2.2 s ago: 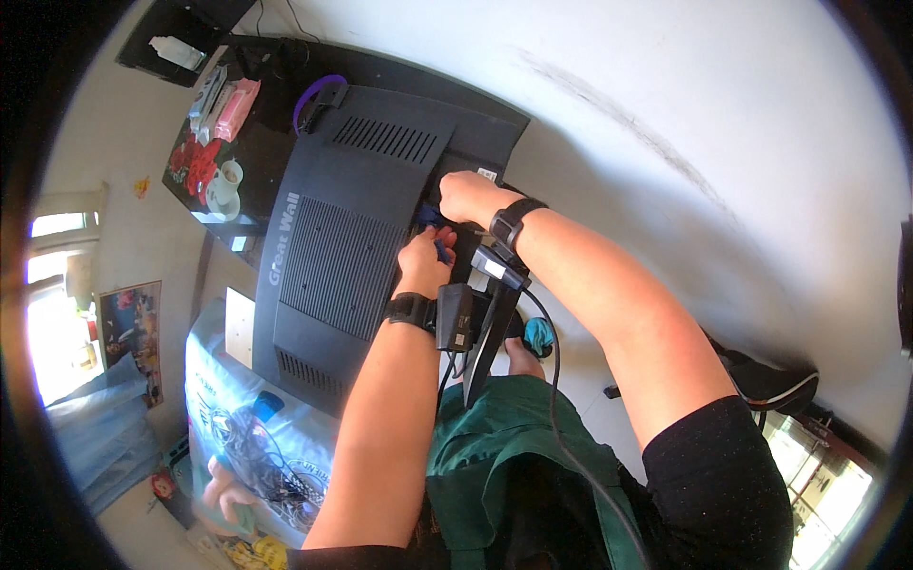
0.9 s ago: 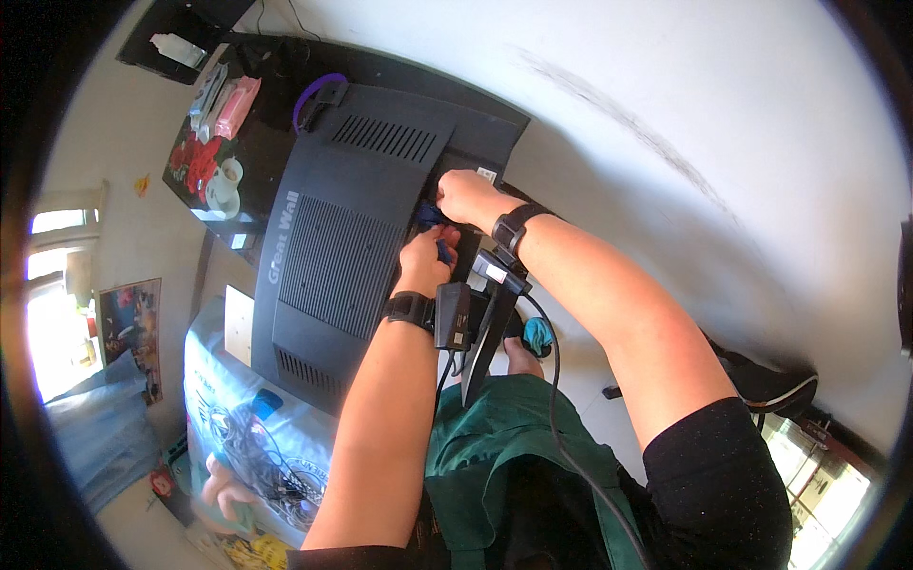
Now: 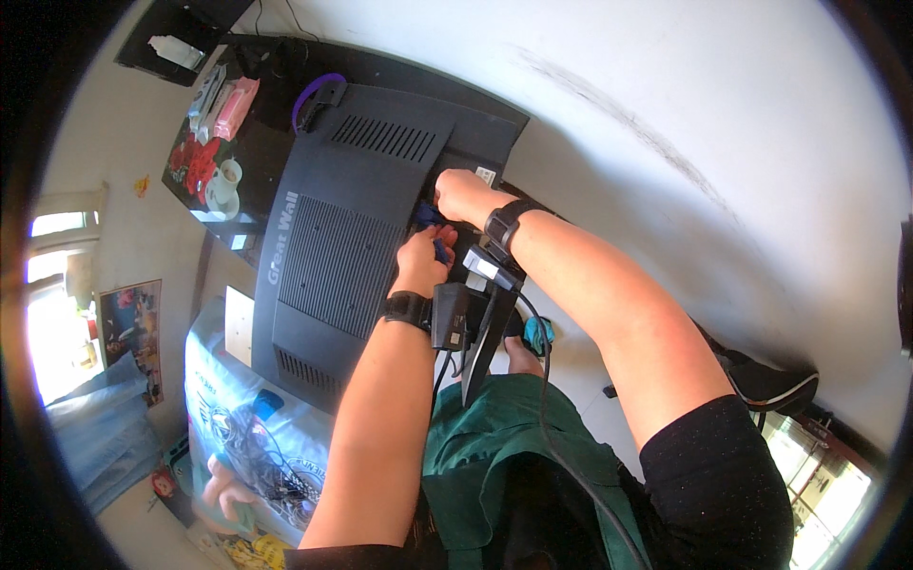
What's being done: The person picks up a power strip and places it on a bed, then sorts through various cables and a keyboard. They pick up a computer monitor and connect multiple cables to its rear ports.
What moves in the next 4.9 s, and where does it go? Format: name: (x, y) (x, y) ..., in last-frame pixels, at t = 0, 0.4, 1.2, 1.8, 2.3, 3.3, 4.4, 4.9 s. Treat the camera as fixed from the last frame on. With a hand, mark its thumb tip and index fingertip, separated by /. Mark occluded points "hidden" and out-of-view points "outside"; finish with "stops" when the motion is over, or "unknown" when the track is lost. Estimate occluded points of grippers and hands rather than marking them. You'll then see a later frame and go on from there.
black VGA cable with blue connectors: (441, 252) (441, 253) (320, 292) (348, 282) (351, 283) (353, 281) (361, 283) (369, 281)
left hand: (432, 228)/(441, 227) (430, 224)/(442, 228) (319, 275)/(308, 275) (355, 280)/(342, 267) (356, 280)/(342, 270) (358, 280)/(344, 269) stops
right hand: (448, 203)/(442, 199) (450, 199)/(450, 199) (446, 204)/(450, 202) (446, 203)/(443, 197) (449, 204)/(454, 199) (445, 207)/(446, 200) (451, 202)/(457, 201) (453, 201)/(465, 204)

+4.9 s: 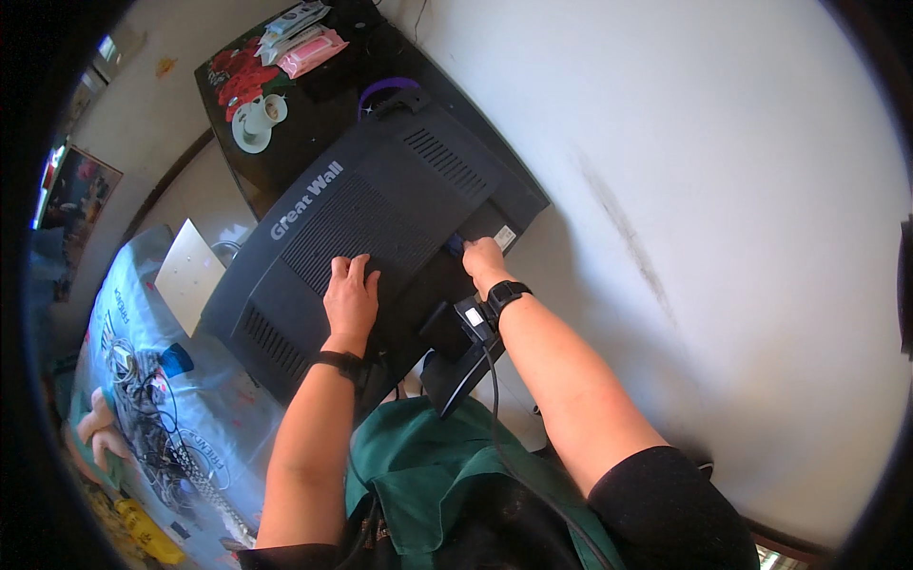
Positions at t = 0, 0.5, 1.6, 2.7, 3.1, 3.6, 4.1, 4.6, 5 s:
black VGA cable with blue connectors: (368, 279) (373, 281) (380, 283) (352, 241) (398, 308) (396, 308) (359, 233) (392, 317) (396, 335)
left hand: (374, 273)/(366, 258) (376, 274)/(367, 259) (378, 275)/(370, 257) (348, 233)/(348, 210) (350, 169)/(341, 153) (363, 171)/(357, 163) (359, 180)/(348, 158) (364, 275)/(359, 228) (368, 300)/(371, 254)
right hand: (466, 243)/(470, 249) (467, 245)/(470, 248) (471, 243)/(475, 248) (473, 264)/(479, 260) (472, 262)/(476, 260) (466, 262)/(471, 261) (463, 264)/(468, 263) (442, 281)/(435, 274) (416, 316)/(407, 310)

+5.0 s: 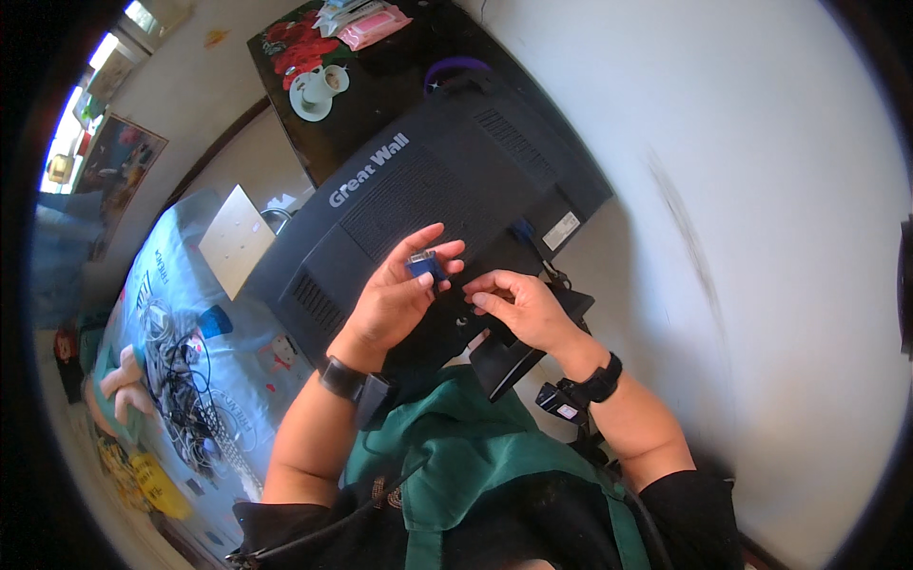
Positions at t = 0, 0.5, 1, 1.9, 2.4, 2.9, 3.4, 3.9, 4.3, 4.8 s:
black VGA cable with blue connectors: (459, 316) (442, 300) (481, 334) (503, 465) (486, 458) (361, 372) (404, 282) (432, 278) (438, 281) (441, 280)
left hand: (434, 277)/(439, 230) (320, 179)/(345, 140) (147, 218)/(156, 171) (328, 384)/(342, 363) (336, 358)/(364, 355) (315, 253)/(341, 267) (385, 177)/(411, 180) (416, 197)/(426, 193) stops
right hand: (480, 298)/(471, 290) (453, 368)/(443, 355) (578, 400)/(563, 395) (577, 478)/(574, 469) (540, 479)/(531, 467) (573, 398)/(568, 382) (606, 300)/(601, 292) (549, 282)/(548, 269) (551, 281)/(548, 275) (549, 283)/(546, 280)

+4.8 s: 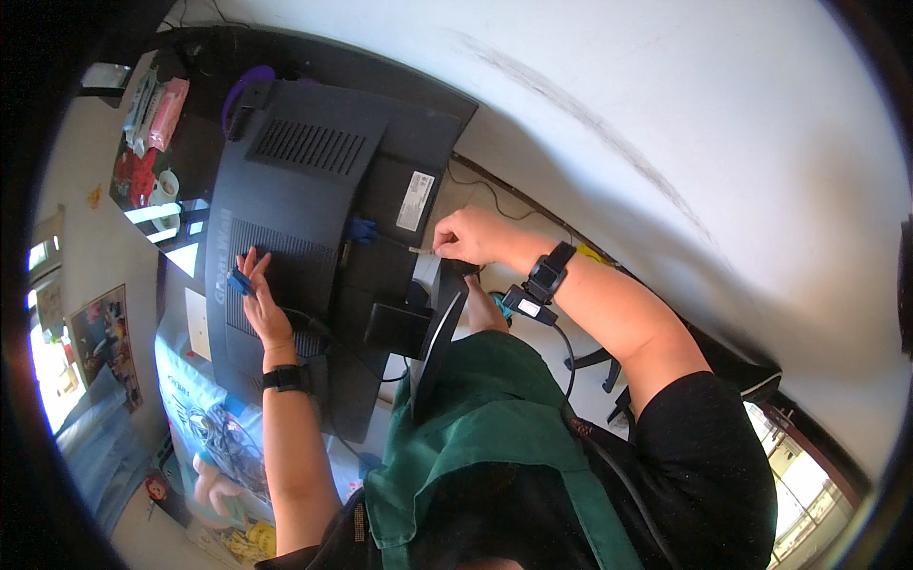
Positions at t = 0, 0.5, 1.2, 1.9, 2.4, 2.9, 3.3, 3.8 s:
black VGA cable with blue connectors: (317, 326) (317, 328) (317, 326) (320, 322) (451, 293) (426, 308) (371, 392) (413, 430)
right hand: (444, 252)/(443, 247) (436, 245)/(439, 252) (453, 242)/(455, 251) (514, 237)/(503, 239) (561, 323)/(556, 317) (638, 384)/(630, 380) (674, 428)/(674, 419) (698, 431)/(693, 428)

